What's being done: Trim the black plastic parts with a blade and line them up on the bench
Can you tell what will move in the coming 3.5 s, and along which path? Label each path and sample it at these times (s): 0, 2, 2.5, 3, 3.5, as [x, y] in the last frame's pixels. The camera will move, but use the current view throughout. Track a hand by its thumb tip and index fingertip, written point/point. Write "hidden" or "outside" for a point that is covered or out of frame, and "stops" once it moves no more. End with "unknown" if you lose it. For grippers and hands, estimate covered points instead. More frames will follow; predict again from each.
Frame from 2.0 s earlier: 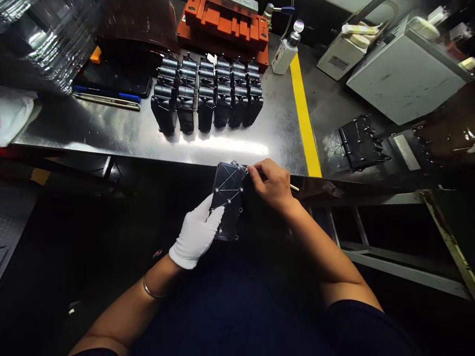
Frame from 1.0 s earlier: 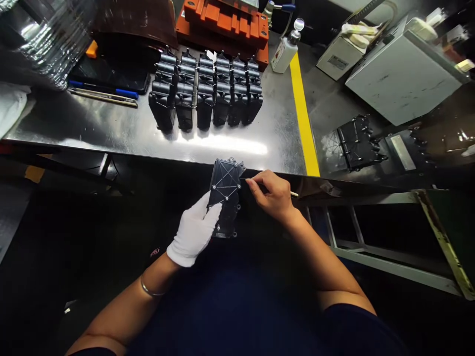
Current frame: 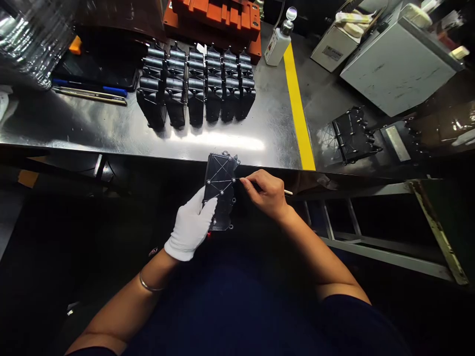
black ribbed plastic housing: [220, 191] [203, 214] [193, 204] [190, 205] [187, 204]
slim metal trimming knife: [264, 186] [249, 232] [242, 241] [232, 230] [238, 225]
right hand: [243, 180]/[245, 185] [235, 210]/[233, 215] [240, 222]/[235, 223] [223, 225]/[214, 230] [228, 219]/[219, 223]

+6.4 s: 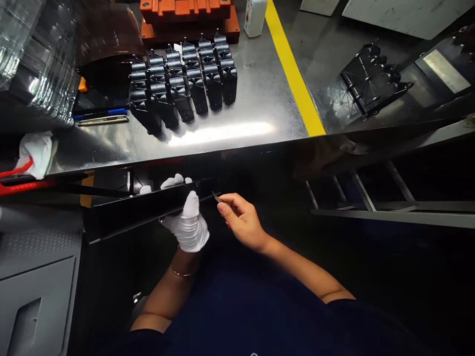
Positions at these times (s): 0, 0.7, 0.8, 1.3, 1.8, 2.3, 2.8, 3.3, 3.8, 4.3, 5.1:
black ribbed plastic housing: [160, 207] [115, 204] [148, 197] [169, 196] [200, 195] [215, 212] [208, 235] [213, 244] [218, 234] [219, 204] [227, 218]
slim metal trimming knife: [226, 206] [236, 200] [235, 202] [243, 188] [246, 215] [248, 177] [266, 184] [259, 185] [249, 191] [256, 194] [273, 204]
left hand: [196, 191]/[156, 181] [167, 196]/[123, 188] [174, 192]/[146, 183] [193, 200]/[179, 182] [200, 188]/[200, 182] [221, 213]/[218, 192] [208, 228]/[221, 217] [213, 238]/[231, 231] [225, 228]/[229, 213] [226, 222]/[208, 197] [230, 236]/[217, 205]
right hand: [220, 205]/[217, 204] [234, 198]/[230, 198] [230, 203]/[225, 199] [233, 190]/[229, 189] [229, 225]/[223, 223] [235, 176]/[232, 176] [248, 201]/[243, 200] [244, 206]/[238, 203] [241, 191]/[234, 193] [242, 202]/[243, 195] [242, 232]/[266, 221]

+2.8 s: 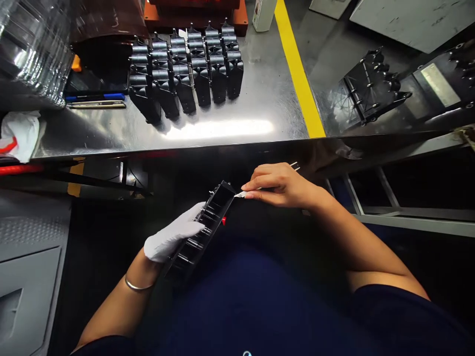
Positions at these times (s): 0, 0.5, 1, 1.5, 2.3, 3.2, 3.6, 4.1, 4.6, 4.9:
black ribbed plastic housing: [204, 229] [209, 239] [214, 229] [216, 199] [223, 214] [226, 232] [226, 231] [221, 227] [218, 225] [225, 222]
slim metal trimming knife: [266, 181] [259, 181] [248, 187] [255, 190] [271, 202] [267, 200] [266, 217] [260, 207] [260, 204] [260, 202]
left hand: [205, 222]/[218, 212] [209, 232]/[227, 226] [222, 223]/[226, 209] [223, 217]/[205, 192] [226, 232]/[214, 200] [215, 234]/[214, 214] [214, 233]/[215, 214] [216, 229]/[218, 208] [217, 222]/[220, 208] [219, 227]/[221, 206]
right hand: [246, 197]/[241, 196] [242, 201]/[236, 199] [240, 187]/[233, 189] [241, 197]/[242, 191] [240, 227]/[263, 218] [247, 204]/[252, 212] [252, 230]/[276, 231] [239, 247]/[256, 224] [237, 237]/[258, 221] [244, 230]/[247, 216]

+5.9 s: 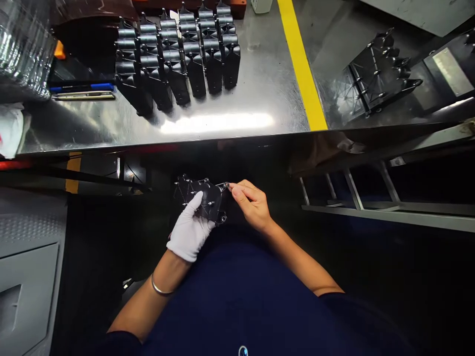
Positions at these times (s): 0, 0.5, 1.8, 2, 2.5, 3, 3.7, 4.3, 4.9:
black ribbed plastic housing: [202, 199] [205, 201] [200, 202] [202, 206] [208, 206] [212, 222] [201, 198] [199, 201] [199, 203]
slim metal trimming knife: [239, 192] [245, 193] [250, 217] [252, 212] [256, 204] [273, 191] [246, 196] [248, 202] [250, 197]
left hand: [202, 197]/[207, 189] [202, 201]/[208, 192] [205, 213]/[208, 194] [206, 209]/[209, 197] [208, 205]/[214, 202] [213, 213]/[226, 216] [202, 201]/[203, 185] [202, 212]/[204, 196] [206, 208]/[207, 192]
right hand: [232, 190]/[225, 189] [241, 188]/[242, 192] [230, 249]/[244, 231] [229, 240]/[246, 227] [233, 222]/[249, 221] [255, 207]/[247, 184] [230, 194]/[231, 202] [239, 212]/[239, 207] [224, 218]/[240, 210]

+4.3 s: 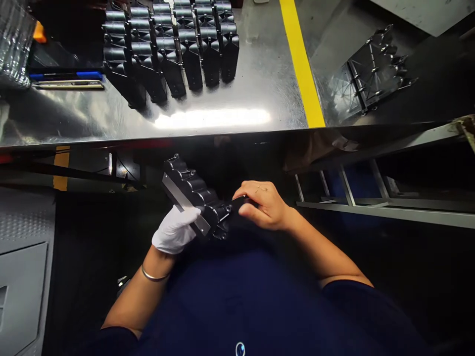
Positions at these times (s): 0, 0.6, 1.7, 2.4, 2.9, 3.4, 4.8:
black ribbed plastic housing: [196, 198] [196, 200] [210, 212] [193, 195] [200, 197] [197, 200] [197, 201]
slim metal trimming knife: [246, 199] [249, 194] [259, 189] [237, 191] [242, 188] [244, 198] [243, 200]
left hand: [200, 210]/[202, 192] [204, 205]/[204, 188] [205, 206]/[214, 193] [190, 199]/[194, 178] [193, 199]/[192, 186] [196, 201]/[204, 184] [197, 205]/[203, 184]
right hand: [238, 209]/[237, 204] [222, 215]/[238, 207] [238, 205]/[249, 210] [225, 190]/[222, 197] [240, 183]/[229, 190] [235, 199]/[230, 201] [233, 201]/[227, 204]

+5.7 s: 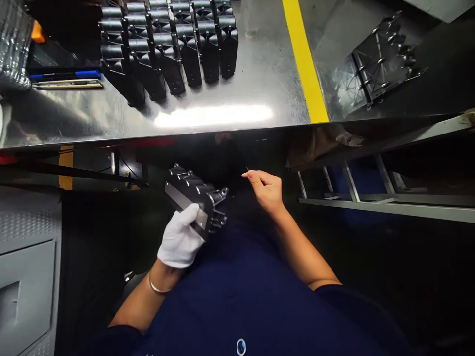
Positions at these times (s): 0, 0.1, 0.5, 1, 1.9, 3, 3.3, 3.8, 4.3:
black ribbed plastic housing: [195, 201] [196, 197] [199, 198] [189, 197] [172, 195] [175, 197] [176, 197] [204, 201] [203, 201]
slim metal trimming knife: [254, 177] [242, 191] [242, 197] [247, 189] [242, 194] [255, 199] [255, 199] [267, 196] [265, 195]
left hand: [196, 207]/[201, 192] [195, 203]/[199, 186] [198, 205]/[204, 185] [199, 197]/[194, 189] [205, 205]/[199, 201] [205, 196]/[200, 188] [204, 198]/[201, 190] [214, 201]/[219, 198] [214, 201]/[219, 201]
right hand: [247, 172]/[240, 177] [238, 187]/[231, 192] [231, 199]/[227, 204] [241, 188]/[235, 193] [228, 193]/[226, 200] [230, 192]/[230, 199] [229, 194]/[231, 202] [237, 212]/[245, 215] [234, 211]/[245, 214]

